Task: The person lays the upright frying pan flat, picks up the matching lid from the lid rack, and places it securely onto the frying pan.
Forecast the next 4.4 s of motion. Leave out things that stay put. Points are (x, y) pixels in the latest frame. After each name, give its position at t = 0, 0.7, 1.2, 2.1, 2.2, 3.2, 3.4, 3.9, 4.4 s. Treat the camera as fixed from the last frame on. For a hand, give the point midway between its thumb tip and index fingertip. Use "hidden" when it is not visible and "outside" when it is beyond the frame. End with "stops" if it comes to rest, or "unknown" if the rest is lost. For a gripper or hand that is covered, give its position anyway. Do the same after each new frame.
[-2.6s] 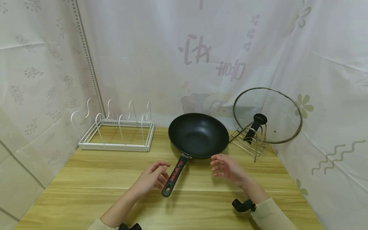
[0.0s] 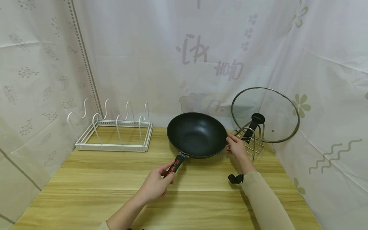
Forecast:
left hand: (171, 168) (167, 166) (164, 165) (158, 160) (157, 160) (153, 157) (153, 157) stops
right hand: (223, 135) (223, 137) (223, 138) (223, 140) (223, 141) (222, 143) stops

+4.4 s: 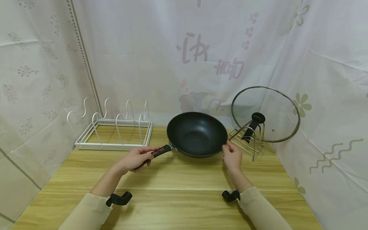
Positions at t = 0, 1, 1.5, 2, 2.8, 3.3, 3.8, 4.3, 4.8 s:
right hand: (221, 143) (224, 143) (233, 132) (254, 117) (261, 121) (255, 124) (249, 122) (245, 121) (245, 121)

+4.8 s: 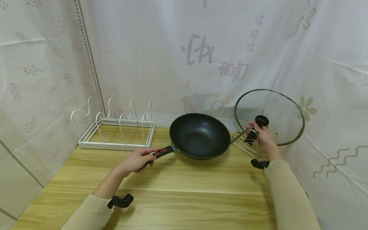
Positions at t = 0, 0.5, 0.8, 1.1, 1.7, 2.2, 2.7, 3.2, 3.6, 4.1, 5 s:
glass lid with black handle: (269, 118) (269, 118) (269, 118) (270, 118) (273, 115) (276, 112) (280, 109) (287, 105) (288, 101) (285, 98) (270, 98)
right hand: (248, 123) (248, 124) (249, 124) (249, 124) (251, 122) (255, 119) (258, 116) (263, 113) (263, 111) (261, 108) (249, 109)

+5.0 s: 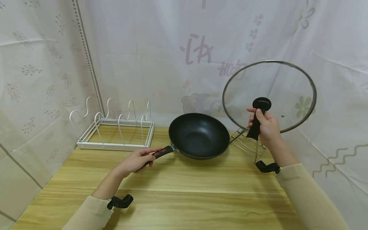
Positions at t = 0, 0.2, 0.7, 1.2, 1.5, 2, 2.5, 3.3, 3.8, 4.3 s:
glass lid with black handle: (269, 98) (266, 98) (260, 100) (253, 103) (248, 107) (239, 112) (231, 117) (223, 123) (219, 126) (217, 129)
right hand: (248, 109) (247, 110) (243, 111) (238, 113) (235, 115) (227, 118) (221, 120) (215, 123) (212, 124) (210, 126)

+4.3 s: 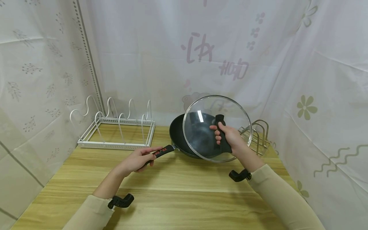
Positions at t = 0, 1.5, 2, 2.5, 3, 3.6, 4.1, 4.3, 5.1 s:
glass lid with black handle: (217, 128) (215, 133) (214, 133) (212, 131) (211, 130) (204, 132) (201, 133) stops
right hand: (210, 125) (208, 125) (207, 124) (206, 121) (205, 119) (197, 121) (194, 122) stops

